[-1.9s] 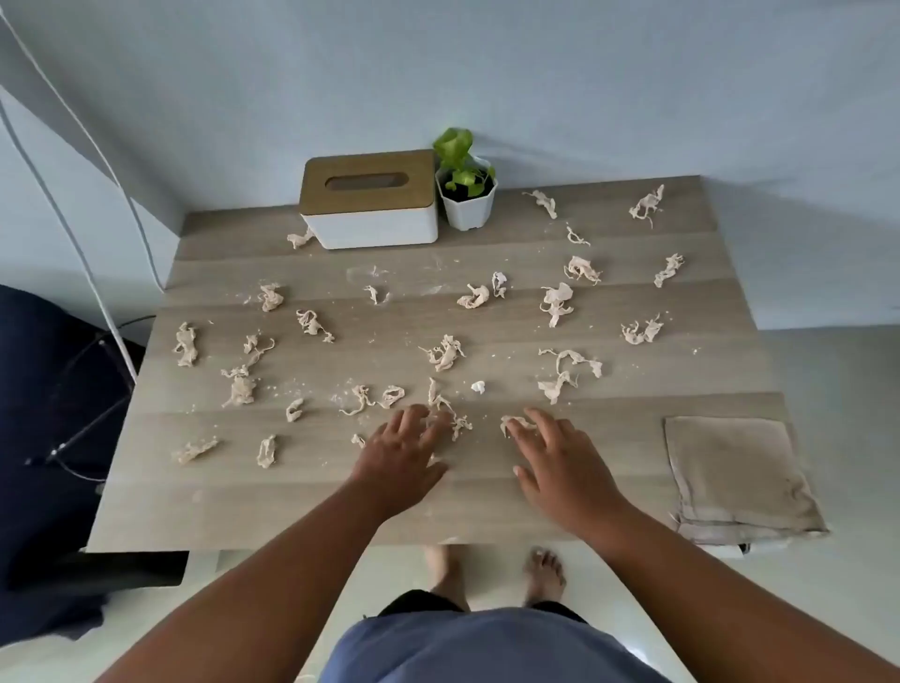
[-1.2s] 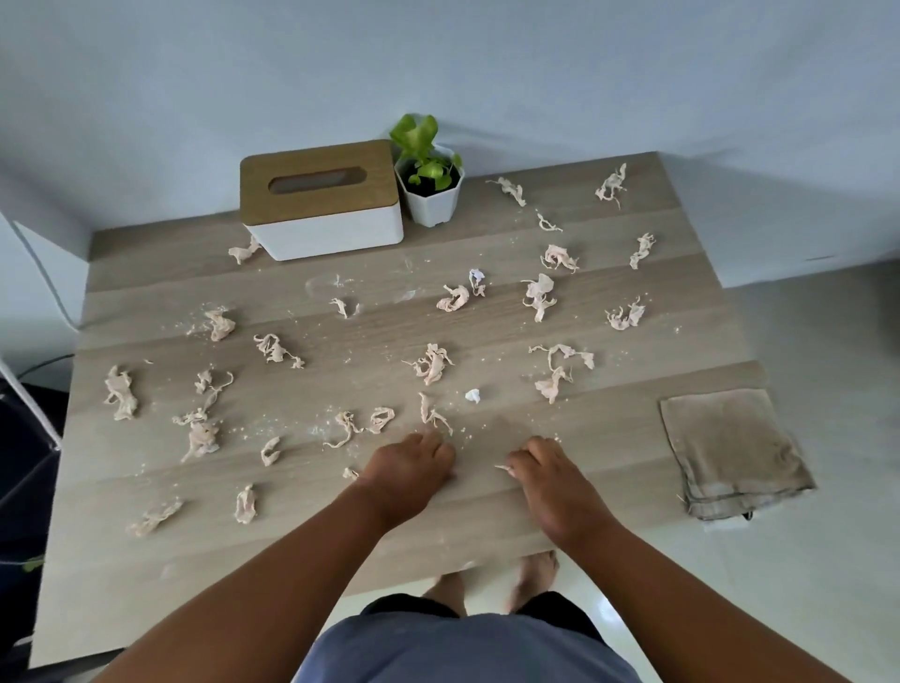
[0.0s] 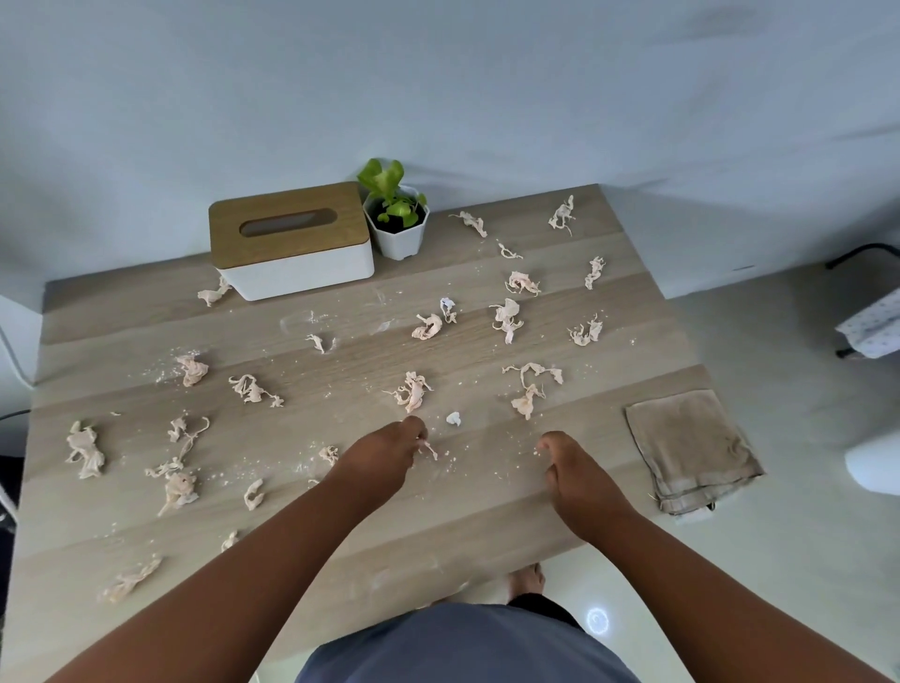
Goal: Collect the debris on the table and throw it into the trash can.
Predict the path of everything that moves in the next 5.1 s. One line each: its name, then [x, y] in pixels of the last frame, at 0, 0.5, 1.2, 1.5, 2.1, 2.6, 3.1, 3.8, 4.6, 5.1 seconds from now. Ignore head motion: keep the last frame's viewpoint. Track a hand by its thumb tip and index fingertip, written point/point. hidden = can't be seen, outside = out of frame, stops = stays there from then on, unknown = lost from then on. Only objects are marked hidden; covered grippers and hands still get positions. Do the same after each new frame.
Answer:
thin twisted paper scrap: [425, 446] [425, 446] [419, 438] [420, 427] hidden hidden hidden hidden hidden hidden
long stringy paper scrap: [536, 370] [536, 370] [536, 370] [536, 370] [536, 370] [536, 370] [536, 370] [518, 379] hidden hidden
left hand: [414, 440]/[419, 439] [417, 439]/[396, 426] [419, 435]/[402, 429] [408, 437]/[400, 434] [429, 431]/[419, 440] [437, 421]/[440, 425] [464, 419]/[446, 404] [455, 417]/[443, 417] [445, 421]/[439, 431] [446, 426]/[457, 435]
right hand: [555, 468]/[541, 448] [561, 433]/[547, 429] [520, 408]/[523, 406] [544, 415]/[540, 404] [564, 425]/[572, 437] [580, 424]/[562, 415] [531, 405]/[546, 369] [532, 390]/[539, 385] [560, 384]/[574, 399] [605, 432]/[586, 421]

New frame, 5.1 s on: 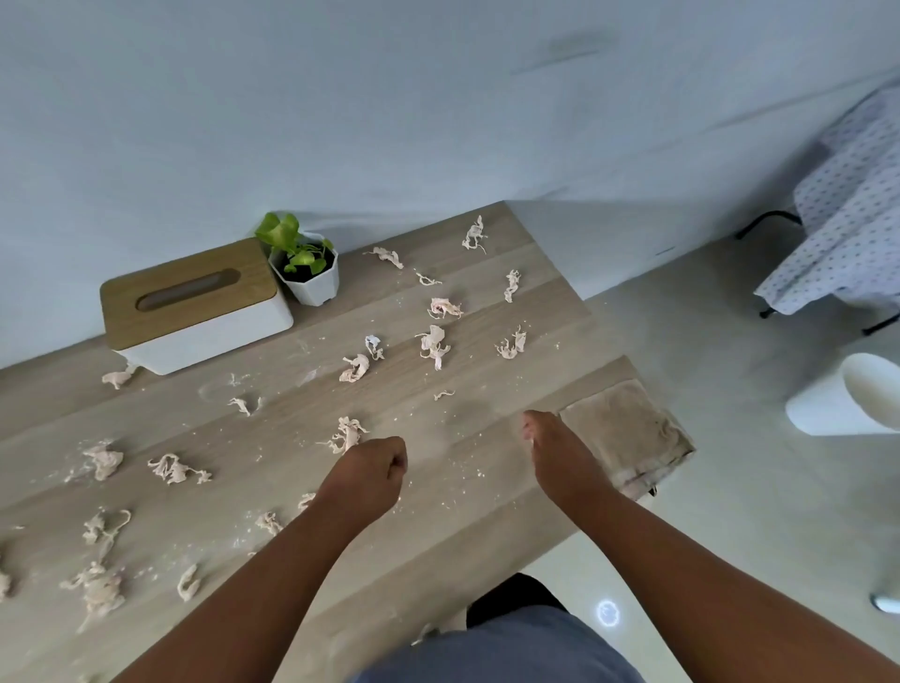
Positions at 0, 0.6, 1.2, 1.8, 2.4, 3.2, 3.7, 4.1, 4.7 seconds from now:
left hand: [385, 469]/[397, 476] [419, 427]/[418, 435] [442, 390]/[444, 388] [424, 404]/[426, 398] [423, 375]/[428, 381] [440, 345]/[431, 347] [455, 349]/[424, 331] [443, 339]/[421, 345] [437, 344]/[430, 356]
right hand: [541, 443]/[523, 436] [528, 385]/[542, 398] [510, 364]/[533, 337] [516, 356]/[521, 354] [488, 355]/[522, 361] [532, 317]/[532, 322] [527, 294]/[524, 289] [507, 295]/[517, 288] [521, 299]/[516, 293]

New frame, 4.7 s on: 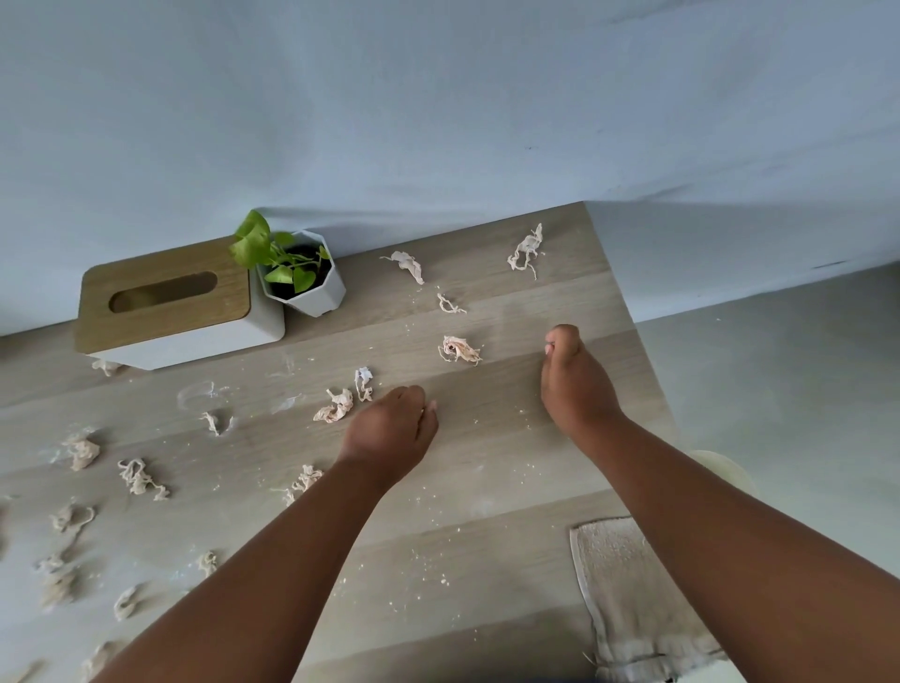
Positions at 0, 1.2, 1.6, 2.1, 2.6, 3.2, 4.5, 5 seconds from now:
left hand: [428, 404]/[413, 420] [403, 437]/[398, 471] [344, 513]/[341, 550] [350, 586]/[372, 573] [510, 647]/[531, 657] outside outside [844, 502]/[856, 522]
right hand: [559, 358]/[556, 347] [545, 451]/[551, 459] [517, 553]/[523, 609] outside/[510, 664] outside outside outside outside

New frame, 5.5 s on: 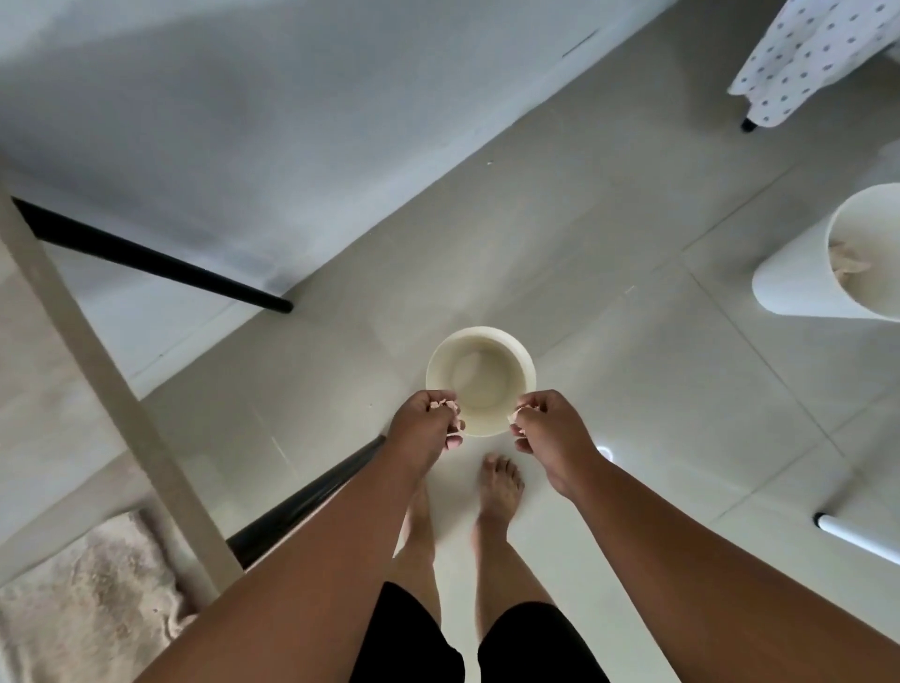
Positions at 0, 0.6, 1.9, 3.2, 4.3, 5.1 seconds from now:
left hand: [451, 414]/[458, 402] [464, 390]/[449, 384] [292, 397]/[297, 378] outside outside outside
right hand: [524, 416]/[518, 405] [506, 403]/[514, 386] [418, 375]/[397, 358] outside outside outside

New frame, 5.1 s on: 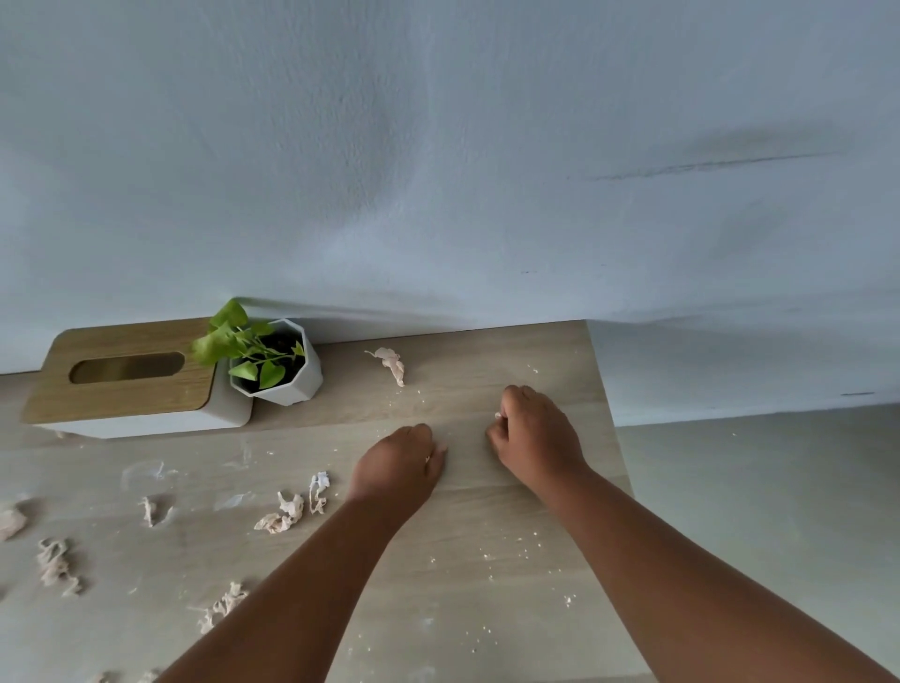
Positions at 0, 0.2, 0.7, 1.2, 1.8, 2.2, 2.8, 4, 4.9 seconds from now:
left hand: [440, 438]/[423, 451] [418, 421]/[400, 432] [407, 366]/[382, 351] [388, 413]/[369, 425] [203, 576]/[198, 581] [176, 659]/[157, 636] [230, 661]/[206, 657] outside outside
right hand: [502, 422]/[508, 419] [501, 432]/[500, 419] [490, 451]/[481, 449] [460, 462]/[463, 468] [369, 520]/[348, 519] [276, 540]/[311, 507] [294, 526]/[307, 522] [233, 609]/[252, 606] outside/[160, 663]

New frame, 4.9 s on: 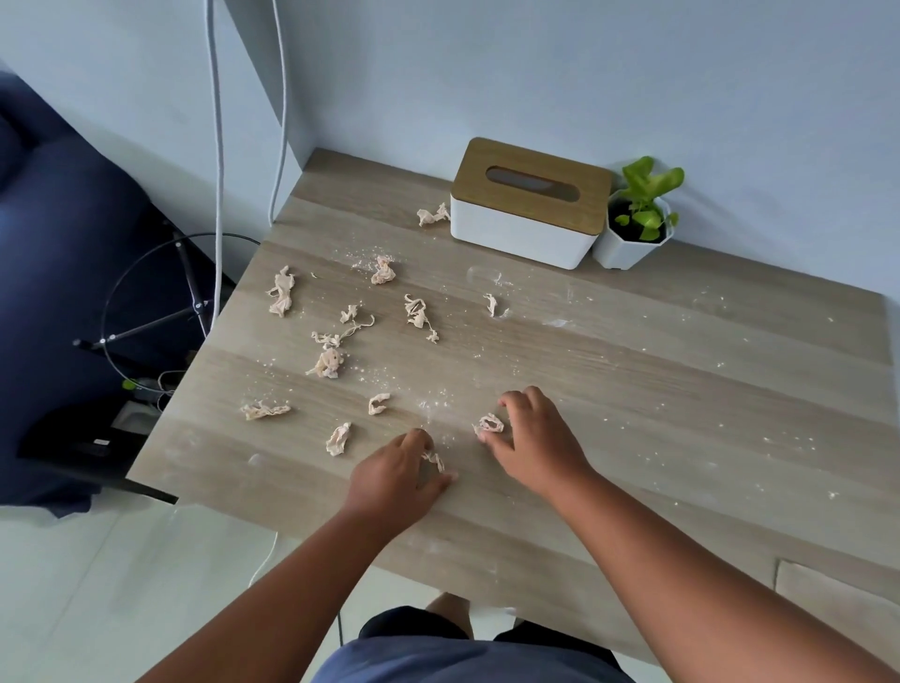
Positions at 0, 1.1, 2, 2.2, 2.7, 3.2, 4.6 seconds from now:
looped beige paper scrap: [489, 424] [513, 430] hidden hidden hidden hidden hidden
elongated beige paper scrap: [264, 410] [264, 410] [264, 410] [264, 410] [264, 410] [284, 405] hidden
left hand: [452, 469]/[426, 447] [422, 452]/[415, 460] [361, 496]/[352, 506] [356, 474]/[337, 484] [349, 442]/[329, 429] [273, 405]/[269, 398] [273, 305]/[264, 296]
right hand: [484, 432]/[503, 411] [543, 407]/[541, 413] [515, 410]/[515, 416] [501, 410]/[503, 423] [454, 418]/[446, 420] [364, 415]/[375, 387] [313, 370]/[331, 344]

